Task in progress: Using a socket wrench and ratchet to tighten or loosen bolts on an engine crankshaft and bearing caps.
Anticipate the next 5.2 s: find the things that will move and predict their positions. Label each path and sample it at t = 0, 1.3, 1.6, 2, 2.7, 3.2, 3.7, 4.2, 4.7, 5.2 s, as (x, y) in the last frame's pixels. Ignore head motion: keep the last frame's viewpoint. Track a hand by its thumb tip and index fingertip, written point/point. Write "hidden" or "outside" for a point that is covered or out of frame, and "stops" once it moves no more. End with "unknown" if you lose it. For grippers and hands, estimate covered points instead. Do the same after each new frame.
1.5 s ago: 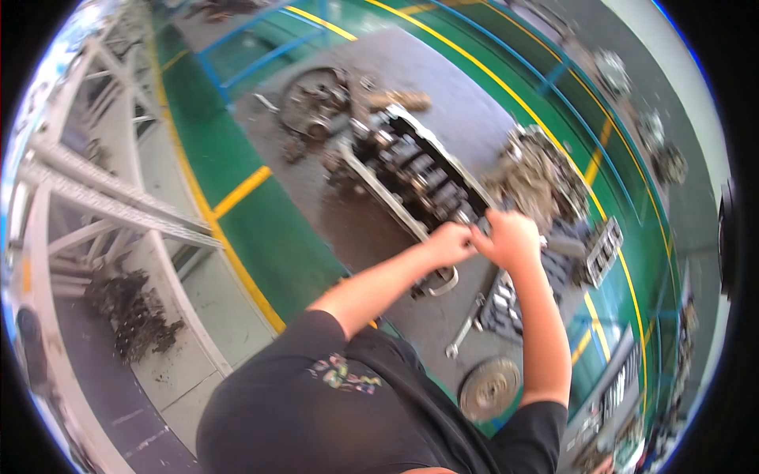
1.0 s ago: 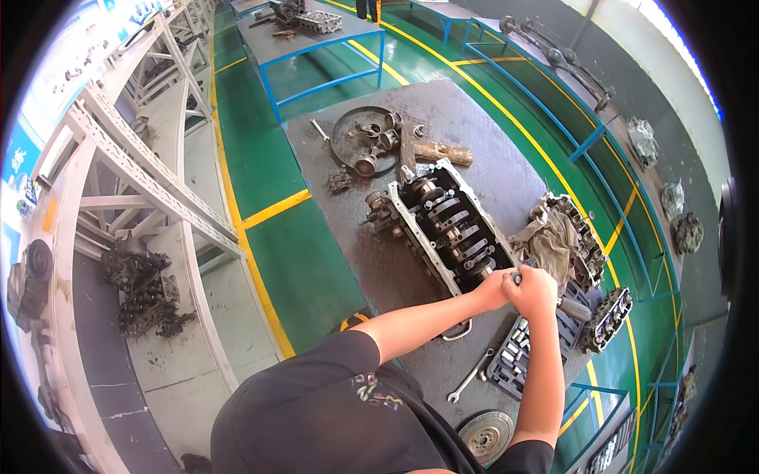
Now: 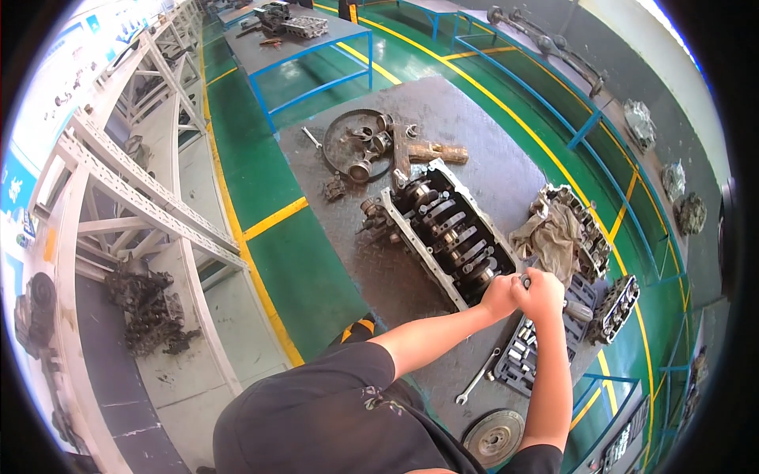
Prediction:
ratchet wrench with extension bar: (528, 282) (521, 296) (518, 302) (530, 309) (535, 313) (565, 335) (472, 417) (458, 407) (452, 402) (447, 390)
deep steel socket: hidden hidden hidden hidden hidden (496, 311) (451, 388) (435, 380) stops
left hand: (525, 288)/(521, 283) (521, 303)/(522, 291) (520, 306)/(520, 295) (530, 311)/(526, 305) (486, 313)/(490, 302) (493, 322)/(499, 309) (452, 397)/(456, 389) (433, 385)/(445, 377) (435, 382)/(445, 378) (435, 384)/(437, 378)
right hand: (513, 281)/(527, 286) (508, 298)/(524, 293) (505, 302)/(521, 296) (516, 311)/(525, 302) (521, 312)/(533, 302) (554, 334)/(560, 330) (468, 408)/(475, 412) (453, 399)/(460, 405) (446, 392)/(452, 401) (446, 382)/(450, 395)

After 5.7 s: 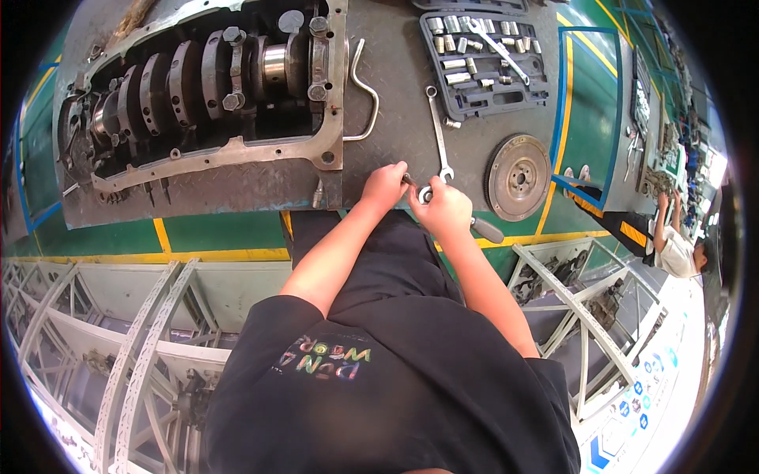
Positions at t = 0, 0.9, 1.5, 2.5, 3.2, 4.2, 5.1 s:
ratchet wrench with extension bar: (427, 196) (425, 205) (427, 207) (432, 199) (425, 208) (428, 207) (444, 195)
left hand: (406, 182)/(401, 175) (436, 195)/(428, 195) (438, 190)/(427, 194) (405, 187)/(405, 173) (439, 193)/(426, 197) (439, 190)/(427, 195) (409, 191)/(402, 170)
right hand: (412, 188)/(433, 196) (412, 206)/(432, 197) (416, 203)/(432, 193) (418, 200)/(440, 198) (409, 206)/(431, 201) (415, 204)/(433, 194) (426, 197)/(445, 192)

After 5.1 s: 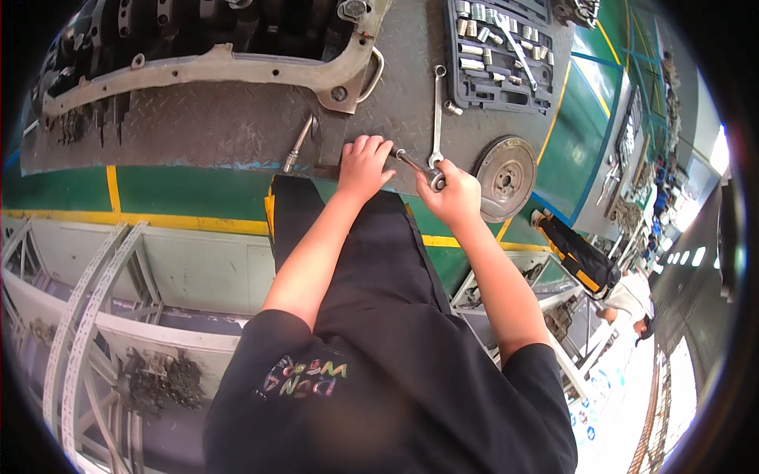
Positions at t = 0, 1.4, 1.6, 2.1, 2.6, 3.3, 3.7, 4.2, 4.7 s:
ratchet wrench with extension bar: (436, 180) (628, 347) (618, 328) (511, 190) (463, 184) (445, 177) (446, 161) (456, 156) (450, 168)
deep steel socket: (396, 152) (505, 354) (485, 347) (425, 159) (401, 127) stops
left hand: (392, 172)/(389, 148) (507, 336)/(535, 340) (477, 338)/(507, 336) (426, 170)/(426, 150) (402, 142)/(415, 115) (453, 153)/(441, 154) (453, 144)/(442, 147) (444, 141)/(427, 151) (428, 167)/(420, 154)
right hand: (416, 179)/(438, 178) (620, 354)/(623, 342) (610, 335)/(607, 325) (500, 179)/(506, 179) (445, 192)/(458, 170) (429, 172)/(445, 159) (435, 159)/(427, 142) (422, 153)/(438, 141) (424, 159)/(435, 146)

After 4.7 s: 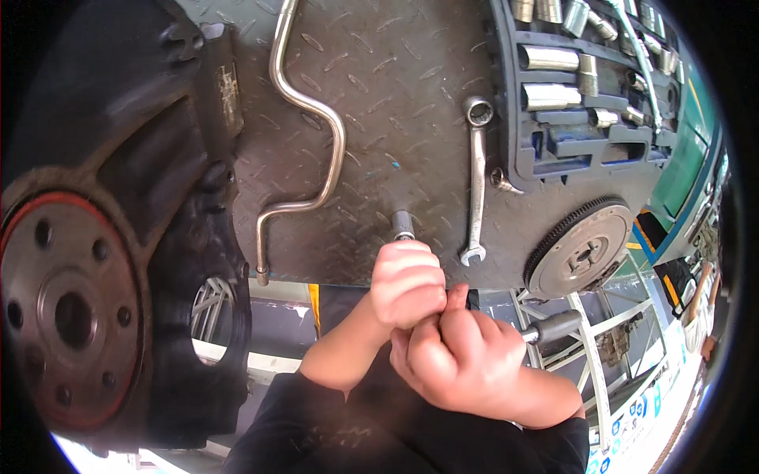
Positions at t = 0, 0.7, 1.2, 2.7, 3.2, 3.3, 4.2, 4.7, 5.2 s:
ratchet wrench with extension bar: (457, 346) (441, 318) (434, 276) (423, 295) (460, 285) (488, 310) (467, 311) (464, 292) (471, 283)
deep steel socket: (403, 225) (404, 212) hidden hidden (437, 165) (432, 166) (436, 173) (405, 212) (409, 207)
left hand: (433, 315)/(422, 298) (467, 273)/(437, 277) (449, 243)/(439, 238) (440, 243)/(397, 241) (432, 212)/(410, 202) (426, 212)/(407, 202) (427, 217)/(411, 211) (478, 273)/(470, 266) (488, 256)/(474, 250)
right hand: (415, 329)/(433, 320) (425, 307)/(439, 315) (406, 288)/(430, 277) (407, 297)/(423, 284) (435, 286)/(446, 268) (460, 305)/(467, 284) (445, 305)/(452, 292) (431, 306)/(438, 294) (423, 297)/(439, 293)

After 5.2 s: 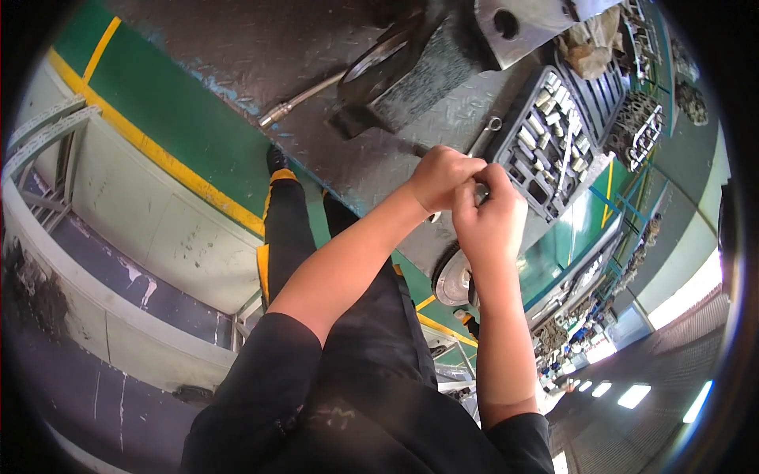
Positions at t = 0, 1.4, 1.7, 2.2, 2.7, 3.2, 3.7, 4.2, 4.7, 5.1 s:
ratchet wrench with extension bar: (480, 192) (591, 375) (597, 400) (589, 439) (591, 453) (585, 473) (583, 473) outside outside outside
deep steel socket: (421, 150) (600, 411) (604, 465) outside hidden hidden hidden outside outside outside
left hand: (483, 188)/(474, 182) (583, 412)/(610, 408) (595, 458)/(619, 458) outside unknown
right hand: (461, 182)/(471, 183) (601, 368)/(604, 369) (608, 392)/(611, 397) (600, 433)/(604, 435) (600, 449)/(605, 450) (587, 473)/(598, 468) outside/(594, 469) outside/(588, 470) outside outside

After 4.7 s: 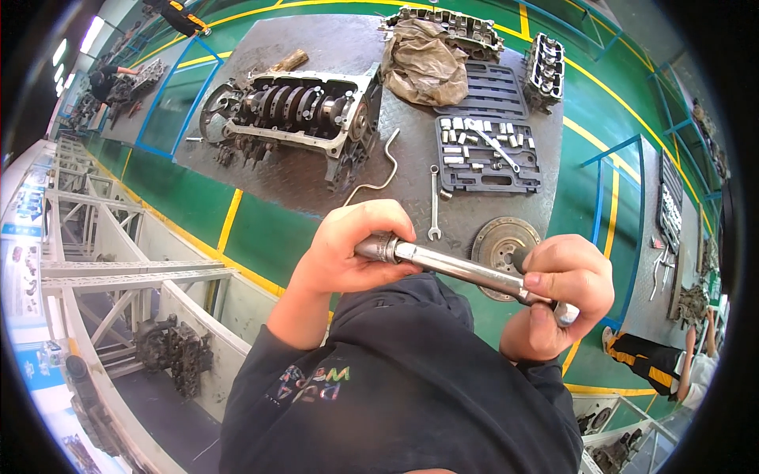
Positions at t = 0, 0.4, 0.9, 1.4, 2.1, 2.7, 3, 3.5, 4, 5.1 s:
ratchet wrench with extension bar: (553, 307) (550, 309) (461, 241) (440, 218) (406, 217) (480, 242) (484, 257) (478, 256) (462, 253) (417, 215)
deep steel socket: (377, 246) (377, 265) (407, 231) (411, 219) (410, 218) (412, 218) (413, 218) (415, 219) (402, 214) (405, 210)
left hand: (416, 274)/(409, 234) (408, 286)/(409, 259) (416, 241)/(416, 229) (414, 227)/(413, 213) (414, 220)/(409, 214) (428, 245)/(432, 232) (419, 243)/(426, 231) (417, 226)/(416, 211) (404, 216)/(403, 207) (405, 217)/(404, 205)
right hand: (530, 297)/(534, 274) (523, 306)/(523, 282) (450, 241)/(453, 231) (433, 216)/(436, 211) (403, 219)/(410, 212) (474, 240)/(477, 234) (476, 254)/(480, 250) (473, 254)/(475, 248) (455, 251)/(457, 245) (413, 215)/(417, 210)

